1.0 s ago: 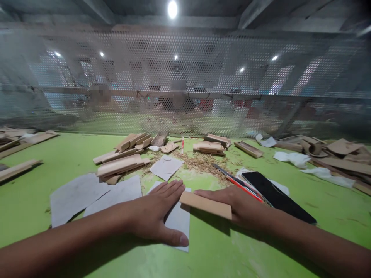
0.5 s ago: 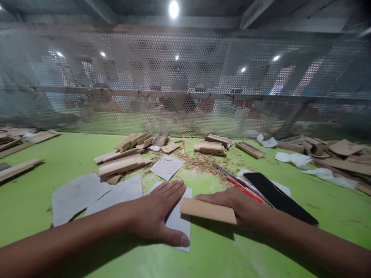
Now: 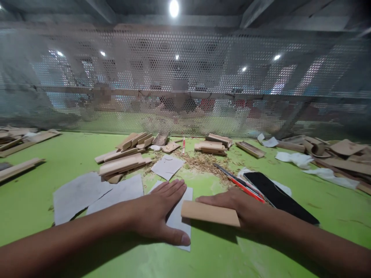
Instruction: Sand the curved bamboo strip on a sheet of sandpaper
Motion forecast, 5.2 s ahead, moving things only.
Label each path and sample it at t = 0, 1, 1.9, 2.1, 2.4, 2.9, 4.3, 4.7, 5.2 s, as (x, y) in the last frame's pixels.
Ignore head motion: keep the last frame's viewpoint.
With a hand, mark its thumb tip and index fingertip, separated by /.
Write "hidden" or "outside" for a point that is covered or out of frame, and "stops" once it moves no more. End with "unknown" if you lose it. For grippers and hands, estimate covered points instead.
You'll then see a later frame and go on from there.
curved bamboo strip: (210, 214) hidden (211, 187) (209, 194) (210, 210) (209, 202) (217, 180) (213, 185) (210, 217)

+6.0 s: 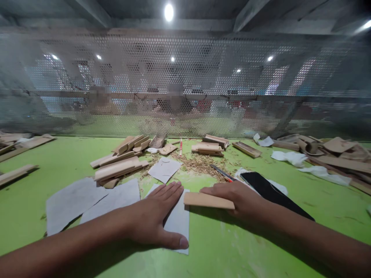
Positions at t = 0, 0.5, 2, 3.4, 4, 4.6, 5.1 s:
curved bamboo strip: (209, 201) (206, 213) (211, 198) (215, 221) (210, 207) (217, 184) (220, 181)
left hand: (190, 252)/(183, 189) (188, 254)/(182, 190) (186, 267)/(185, 194) (187, 266)/(186, 194) (188, 261)/(185, 194) (187, 268)/(186, 194) (187, 264)/(185, 194)
right hand: (213, 205)/(198, 195) (212, 218)/(197, 208) (221, 206)/(202, 196) (218, 221)/(205, 219) (217, 216)/(203, 210) (211, 189)/(213, 196) (220, 178)/(237, 209)

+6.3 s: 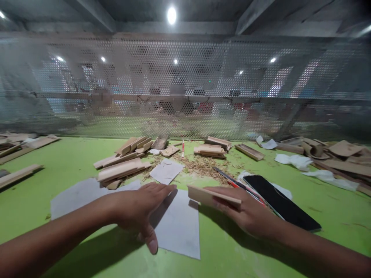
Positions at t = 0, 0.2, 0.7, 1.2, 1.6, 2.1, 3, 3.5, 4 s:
curved bamboo strip: (214, 198) (211, 206) (216, 195) (220, 180) (222, 179) (220, 181) (210, 206) (208, 229) (205, 202)
white rectangular sandpaper sheet: (172, 219) (173, 220) (180, 212) (161, 196) (175, 188) (175, 218) stops
left hand: (160, 257)/(174, 189) (161, 254)/(176, 194) (163, 215)/(173, 182) (158, 175)/(172, 167) (159, 178)/(165, 171) (179, 224)/(180, 200) (187, 235)/(184, 198) (180, 241)/(184, 196) (182, 241)/(184, 196)
right hand: (213, 201)/(198, 195) (209, 211)/(197, 213) (212, 201)/(198, 188) (215, 183)/(207, 176) (215, 182)/(212, 184) (215, 183)/(215, 194) (211, 212)/(195, 203) (214, 226)/(196, 217) (205, 222)/(196, 222)

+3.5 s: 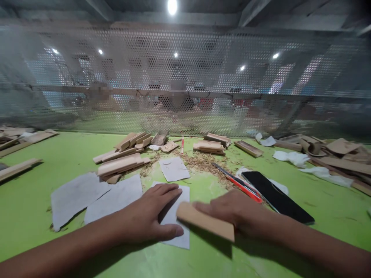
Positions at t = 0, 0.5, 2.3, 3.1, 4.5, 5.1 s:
curved bamboo strip: (205, 222) (203, 195) (202, 190) (217, 185) (202, 211) (206, 190)
left hand: (179, 233)/(182, 191) (180, 233)/(183, 191) (179, 233)/(178, 174) (178, 230)/(176, 179) (180, 233)/(175, 178) (181, 231)/(176, 176)
right hand: (211, 218)/(193, 211) (203, 214)/(194, 215) (193, 207)/(206, 222) (212, 185)/(229, 200) (199, 217)/(188, 217) (202, 195)/(196, 192)

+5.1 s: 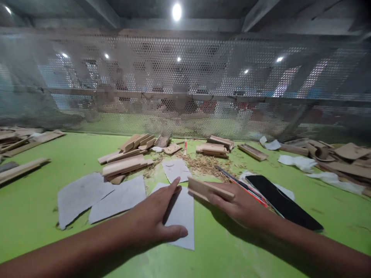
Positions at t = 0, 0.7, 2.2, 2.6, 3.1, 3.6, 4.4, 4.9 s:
curved bamboo strip: (210, 192) (217, 187) (206, 221) (219, 179) (227, 177) (215, 175) (206, 190) (205, 193)
left hand: (184, 233)/(179, 178) (184, 232)/(181, 179) (181, 236)/(180, 182) (183, 233)/(179, 180) (183, 231)/(183, 186) (179, 231)/(177, 186) (183, 241)/(181, 183) (184, 241)/(180, 182)
right hand: (206, 197)/(200, 195) (213, 184)/(226, 208) (203, 224)/(202, 231) (214, 179)/(227, 194) (231, 175)/(245, 198) (217, 173)/(227, 191) (203, 202)/(189, 196) unknown

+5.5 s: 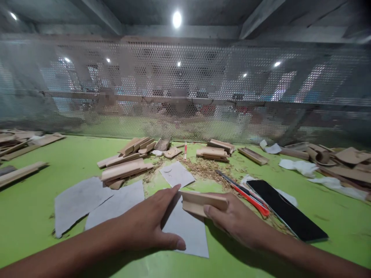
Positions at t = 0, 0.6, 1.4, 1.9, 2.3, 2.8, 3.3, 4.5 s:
curved bamboo strip: (205, 205) (202, 235) (210, 196) (218, 184) (205, 205) (197, 226) (194, 242) (218, 183)
right hand: (201, 214)/(186, 207) (201, 239)/(191, 240) (207, 197)/(205, 202) (220, 182)/(240, 209) (205, 214)/(195, 211) (207, 232)/(185, 209) (211, 235)/(186, 211) (216, 185)/(235, 206)

